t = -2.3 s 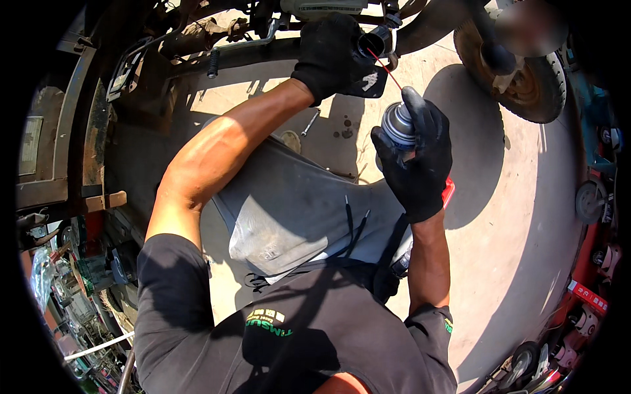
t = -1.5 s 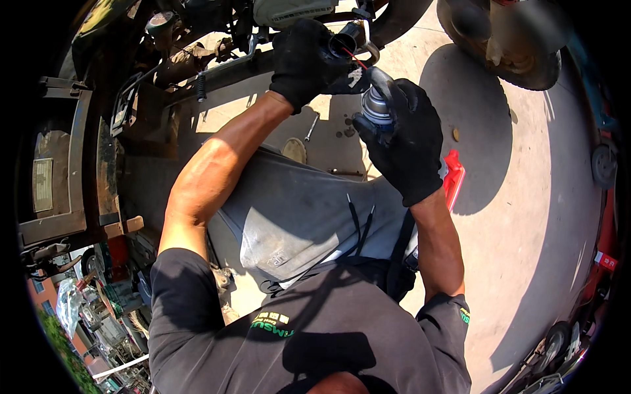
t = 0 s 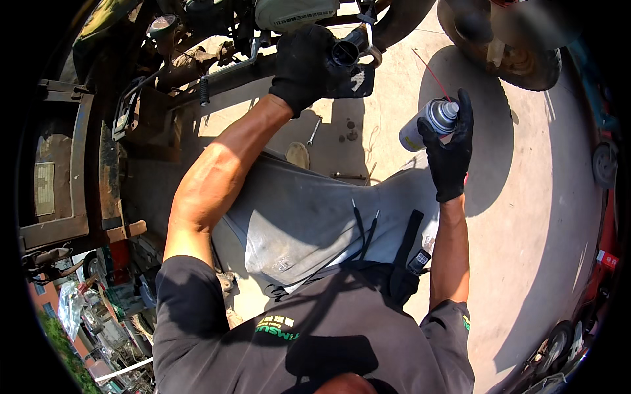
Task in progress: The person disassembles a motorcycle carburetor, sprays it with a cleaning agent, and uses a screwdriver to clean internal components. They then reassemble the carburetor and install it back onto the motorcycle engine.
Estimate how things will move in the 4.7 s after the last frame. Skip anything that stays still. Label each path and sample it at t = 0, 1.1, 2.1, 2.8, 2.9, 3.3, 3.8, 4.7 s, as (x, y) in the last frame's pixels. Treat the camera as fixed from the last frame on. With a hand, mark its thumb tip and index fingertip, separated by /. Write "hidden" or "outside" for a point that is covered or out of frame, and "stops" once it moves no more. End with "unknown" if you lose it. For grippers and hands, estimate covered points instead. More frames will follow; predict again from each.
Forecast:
spray can with red straw: (429, 123) (425, 137) stops
dirty grey carburetor body: (344, 53) (345, 52) (361, 56) (347, 60) (352, 61) (355, 63) (352, 65) (356, 73)
red and black screwdriver: hidden hidden (412, 124) (384, 93) (387, 92) (386, 104) (380, 105) (374, 112)
left hand: (350, 64)/(332, 43) (357, 68)/(334, 41) (363, 64)/(359, 21) (357, 77)/(342, 52) (357, 79)/(345, 49) (363, 78)/(351, 42) (359, 81)/(349, 46) (363, 88)/(357, 52)
right hand: (419, 122)/(461, 92) (360, 208)/(353, 196) (422, 146)/(421, 122) (396, 115)/(393, 93) (399, 109)/(394, 85) (395, 111)/(381, 104) (382, 119)/(385, 104) (369, 128)/(369, 119)

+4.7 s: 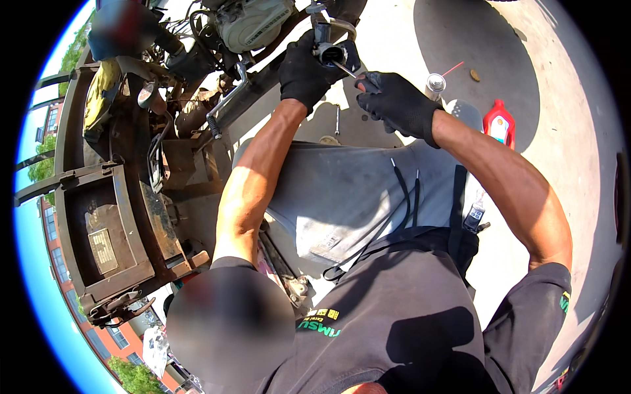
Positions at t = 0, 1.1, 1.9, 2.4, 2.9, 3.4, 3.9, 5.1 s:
dirty grey carburetor body: (331, 54) (335, 60) (318, 54) (322, 68) (333, 75) (347, 72) (343, 77) (361, 141)
red and black screwdriver: (359, 82) (355, 94) (407, 106) (406, 103) (364, 61) (379, 72) (375, 77) (441, 142)
left hand: (344, 65)/(322, 35) (343, 66)/(324, 37) (333, 70)/(326, 53) (340, 79)/(334, 60) (331, 86)/(336, 63) (339, 76)/(345, 71) (336, 90)/(342, 78) (365, 150)/(360, 132)
right hand: (359, 98)/(359, 91) (351, 101)/(348, 99) (418, 115)/(400, 111) (410, 117)/(398, 107) (346, 75)/(342, 52) (349, 83)/(356, 63) (347, 89)/(354, 64) (443, 152)/(445, 147)

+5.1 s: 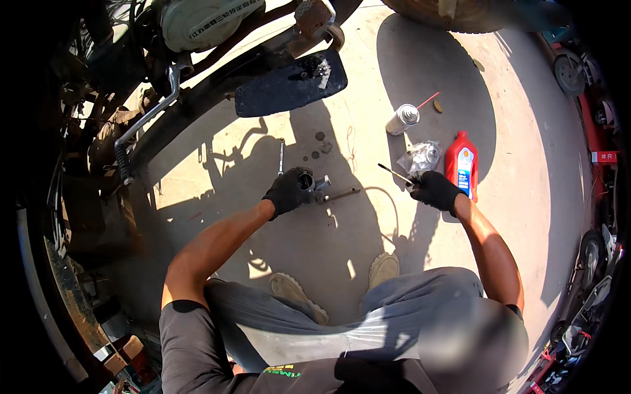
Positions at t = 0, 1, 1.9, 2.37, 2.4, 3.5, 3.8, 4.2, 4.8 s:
dirty grey carburetor body: (312, 185) (255, 199) stops
red and black screwdriver: (409, 181) (400, 225) stops
metal coil spring: hidden hidden hidden hidden hidden hidden hidden (344, 6) outside
dark throttle slide with needle: hidden hidden hidden hidden hidden hidden hidden (307, 11) (324, 12)
left hand: (316, 196)/(309, 173) (221, 152)/(215, 138) (268, 141)/(269, 137) (222, 183)/(225, 167) (219, 188)/(222, 172) (338, 12)/outside (363, 21)/outside (335, 28)/(330, 9) (335, 28)/outside
right hand: (414, 193)/(414, 187) (408, 200)/(406, 190) (416, 10)/outside outside outside outside outside (348, 30)/outside (371, 19)/outside

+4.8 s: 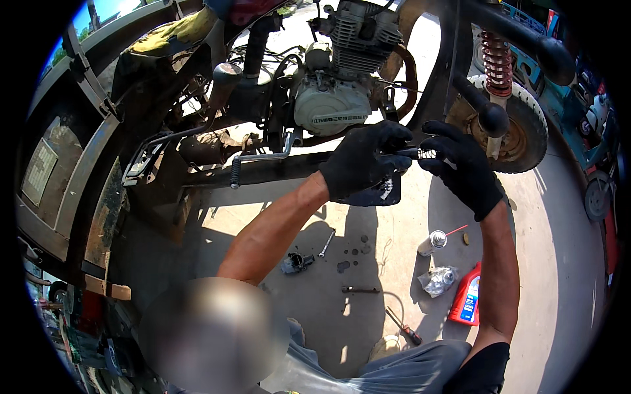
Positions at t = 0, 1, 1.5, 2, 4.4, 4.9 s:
left hand: (406, 165)/(409, 138) (400, 151)/(411, 139) (412, 165)/(419, 127) (418, 150)/(421, 127) unknown
right hand: (427, 164)/(427, 146) (435, 149)/(428, 134) (434, 145)/(432, 133) (432, 143)/(429, 128) (461, 162)/(441, 155) (437, 188)/(422, 181)

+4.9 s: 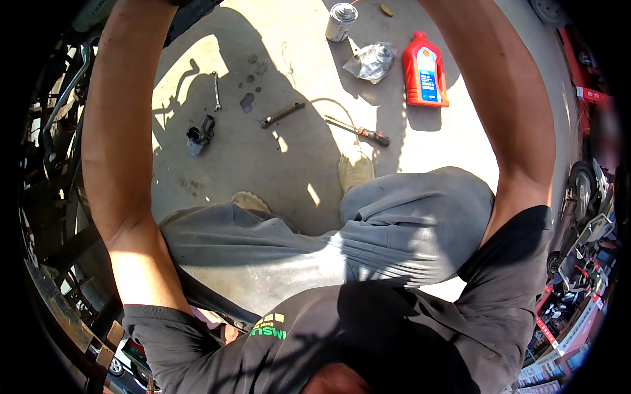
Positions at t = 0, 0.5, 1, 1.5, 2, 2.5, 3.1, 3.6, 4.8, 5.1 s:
red and black screwdriver: (359, 131) (359, 131) (359, 131) (359, 131) (359, 131) (359, 131) (359, 131) (359, 131) (371, 143) (356, 144)
shiny silver carburetor with black hose: (374, 61) (374, 61) (374, 61) (374, 61) (374, 73) (369, 84) (352, 93) (347, 97) (333, 104) (335, 104)
clear plastic bag: (370, 62) (370, 62) (370, 62) (370, 62) (372, 76) (367, 83) (353, 93) (349, 96) (336, 101) (338, 100)
right hand: outside (325, 100)/(328, 97) (323, 100)/(316, 87) (388, 43)/(401, 43) (371, 77)/(382, 46) (374, 90)/(376, 63) (357, 91)/(358, 78) (360, 88)/(356, 84) (379, 155)/(372, 141) (358, 153)/(355, 141)

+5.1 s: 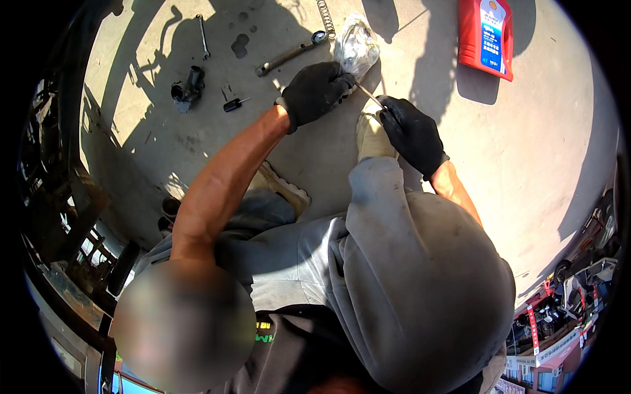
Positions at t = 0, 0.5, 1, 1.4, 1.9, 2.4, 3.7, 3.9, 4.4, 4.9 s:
red and black screwdriver: (383, 106) (373, 107) (400, 100) (426, 90) (406, 90) hidden hidden (450, 106) stops
shiny silver carburetor with black hose: (356, 49) (357, 53) (367, 54) (392, 55) (374, 58) (370, 57) (370, 68) (366, 78) (356, 84) (363, 77)
clear plastic bag: (356, 49) (356, 52) (365, 54) (367, 53) (372, 43) (372, 42) (395, 46) (402, 53) (409, 64) (397, 46)
left hand: (352, 82)/(346, 87) (351, 81)/(345, 87) (353, 89)/(340, 101) (324, 94)/(309, 97) (360, 86)/(349, 76) (376, 74)/(373, 76) (344, 56)/(353, 45) (334, 69)/(358, 49) (327, 75)/(337, 56) (331, 69)/(344, 58)
right hand: (384, 118)/(382, 101) (369, 112)/(369, 103) (399, 83)/(389, 82) (431, 71)/(417, 68) (403, 77)/(395, 68) (404, 88)/(415, 58) (422, 39)/(420, 30) (416, 38)/(413, 28) (418, 47)/(413, 34) (405, 33)/(401, 13)

